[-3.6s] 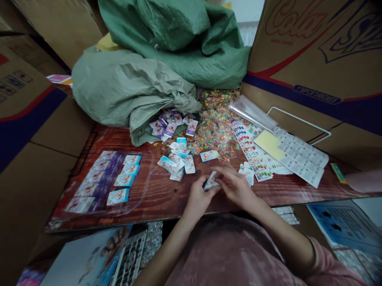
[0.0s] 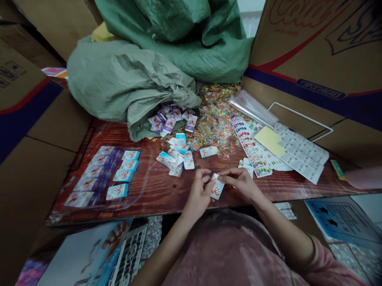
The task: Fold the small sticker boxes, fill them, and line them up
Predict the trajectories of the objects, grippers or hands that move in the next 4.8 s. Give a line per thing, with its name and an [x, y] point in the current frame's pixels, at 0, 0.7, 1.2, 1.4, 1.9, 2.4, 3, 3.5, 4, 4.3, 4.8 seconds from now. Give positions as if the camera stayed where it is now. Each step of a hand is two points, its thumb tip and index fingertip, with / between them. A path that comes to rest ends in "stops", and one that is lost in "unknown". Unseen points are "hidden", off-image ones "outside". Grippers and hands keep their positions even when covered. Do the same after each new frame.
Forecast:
small blue and white sticker box: [217, 187] [210, 188] [182, 190] [181, 187] stops
small blue and white sticker box: [208, 152] [208, 152] [206, 151] [205, 154] [212, 163] [208, 166] [208, 169] [212, 153] [221, 152] [217, 154] [207, 154]
colourful nail sticker sheet: [251, 146] [251, 146] [251, 146] [251, 146] [251, 146] [251, 146] [252, 139] [269, 145] [262, 157] [258, 159] [244, 163]
left hand: [216, 180]/[211, 175] [211, 180]/[209, 171] [179, 184]/[179, 177] [189, 180]/[181, 167] [216, 166]/[208, 157] [215, 169]/[213, 161] [219, 169]/[214, 164] [229, 155]/[222, 153] [234, 157]/[226, 153] [234, 160]/[225, 154] [228, 162]/[218, 158]
right hand: [219, 178]/[217, 176] [217, 186]/[210, 181] [212, 155]/[205, 151] [212, 157]/[203, 154] [245, 147]/[248, 141] [249, 148]/[254, 142] [253, 144]/[250, 145] [258, 136]/[259, 132] [235, 161]/[237, 135] [240, 151]/[234, 154] [230, 168]/[222, 158]

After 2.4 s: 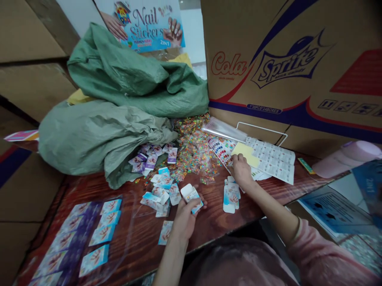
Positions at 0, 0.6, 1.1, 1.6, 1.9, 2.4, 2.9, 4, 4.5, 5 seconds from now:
small blue and white sticker box: [192, 198] [193, 201] [191, 184] [195, 183] [193, 186] [185, 189] [188, 192] [202, 209] [198, 208] [196, 203]
colourful nail sticker sheet: [224, 156] [225, 159] [232, 167] [214, 190] [214, 190] [209, 193] [210, 196] [207, 204] [200, 200] [198, 194]
small clear candy packet: hidden hidden hidden hidden hidden hidden hidden hidden [205, 172] [213, 168]
left hand: [200, 198]/[198, 190] [204, 197]/[199, 192] [208, 182]/[202, 180] [210, 184]/[202, 182] [210, 186]/[202, 183] [206, 190]/[198, 188] [208, 194]/[199, 190] [210, 211]/[208, 212] [202, 206]/[202, 209] [201, 200]/[200, 202]
right hand: [230, 165]/[232, 159] [233, 161]/[230, 162] [231, 155]/[231, 151] [212, 188]/[208, 163] [213, 177]/[209, 181] [210, 195]/[201, 187] [210, 196]/[202, 189] [210, 206]/[210, 203] [203, 181]/[202, 184] [212, 172]/[211, 172]

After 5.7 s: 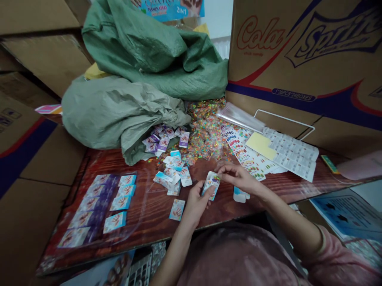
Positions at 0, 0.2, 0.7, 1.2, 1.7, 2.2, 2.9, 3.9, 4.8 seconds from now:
small blue and white sticker box: [211, 185] [211, 185] [211, 187] [215, 192] [216, 192] [215, 196] [176, 209] [173, 201] [173, 201]
small blue and white sticker box: [186, 176] [186, 176] [186, 176] [186, 176] [186, 176] [186, 176] [184, 178] [195, 190] [194, 187]
left hand: [215, 186]/[213, 184] [216, 187]/[215, 184] [208, 179]/[213, 183] [215, 182]/[213, 188] [216, 189]/[217, 181] [215, 191]/[212, 179] [173, 203]/[177, 195] [204, 188]/[200, 185] [207, 183]/[203, 180]
right hand: [220, 174]/[219, 178] [215, 180]/[216, 183] [216, 183]/[211, 183] [217, 187]/[216, 184] [219, 184]/[218, 181] [220, 188]/[216, 187] [188, 193]/[185, 181] [241, 158]/[248, 156] [249, 149]/[250, 151]

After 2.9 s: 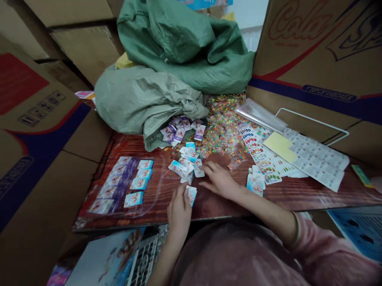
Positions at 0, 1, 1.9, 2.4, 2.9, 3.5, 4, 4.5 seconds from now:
small blue and white sticker box: [190, 195] [188, 188] stops
small blue and white sticker box: [199, 168] [210, 180] [210, 177] [214, 176] [213, 179] [214, 179] [223, 172] [229, 174]
colourful nail sticker sheet: [258, 153] [258, 153] [259, 145] [260, 151] [254, 142] [259, 151] [262, 153] [256, 147]
left hand: [187, 190]/[190, 183] [219, 180]/[214, 177] [223, 176]/[218, 173] [226, 176]/[221, 173] [226, 178]/[221, 175] [227, 178]/[222, 175] [239, 172]/[233, 170] [243, 175]/[239, 173]
right hand: [201, 183]/[199, 171] [257, 157]/[264, 155] [267, 148]/[268, 151] [265, 147]/[270, 148] [257, 156]/[262, 150] [261, 150]/[265, 144] [268, 150]/[271, 144] [257, 162]/[264, 153]

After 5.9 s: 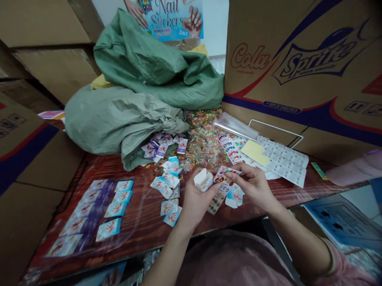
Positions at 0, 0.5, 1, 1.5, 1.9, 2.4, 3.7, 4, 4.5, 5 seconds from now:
small blue and white sticker box: [204, 180] [202, 184] [197, 184] [194, 188] [210, 198] [211, 203] [205, 198] [205, 196] [208, 199] [212, 202]
colourful nail sticker sheet: [220, 189] [223, 186] [219, 194] [211, 191] [214, 193] hidden hidden hidden hidden hidden
left hand: [222, 183]/[215, 178] [218, 186]/[209, 182] [215, 188]/[208, 183] [209, 189]/[203, 183] [222, 201]/[217, 196] [216, 203]/[215, 203] [211, 194]/[206, 188] [209, 195]/[203, 187] [210, 193]/[204, 189] [209, 195]/[205, 189]
right hand: [227, 175]/[224, 174] [220, 188]/[213, 181] [216, 199]/[211, 186] [216, 203]/[208, 189] [223, 190]/[216, 190] [216, 191]/[215, 189] [214, 194]/[203, 184] [213, 194]/[205, 180] [213, 195]/[210, 192] [213, 193]/[212, 192]

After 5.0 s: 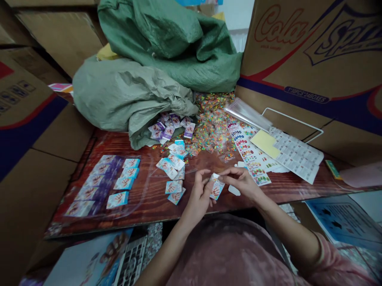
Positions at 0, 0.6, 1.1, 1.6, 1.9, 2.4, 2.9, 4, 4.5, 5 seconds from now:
small blue and white sticker box: [174, 187] [174, 187] [171, 189] [166, 191] [141, 192] [126, 204] [125, 206] [102, 204] [87, 210] [87, 210]
small blue and white sticker box: [216, 187] [201, 200] [126, 215] [131, 212] [123, 218] [113, 233] [117, 242] [123, 235] [104, 241] [131, 201]
left hand: [213, 180]/[209, 174] [197, 189]/[199, 186] [122, 209]/[121, 206] [131, 208]/[128, 204] [124, 216]/[119, 209] [108, 236]/[105, 226] [109, 224]/[113, 231] [112, 228]/[120, 229] [77, 234]/[95, 238] [110, 217]/[95, 226]
right hand: [218, 179]/[217, 178] [207, 199]/[199, 191] [179, 193]/[176, 190] [171, 192]/[166, 190] [142, 192]/[138, 179] [129, 199]/[136, 198] [137, 204]/[130, 206] [118, 211]/[109, 212] [105, 226]/[109, 219] [132, 195]/[132, 195]

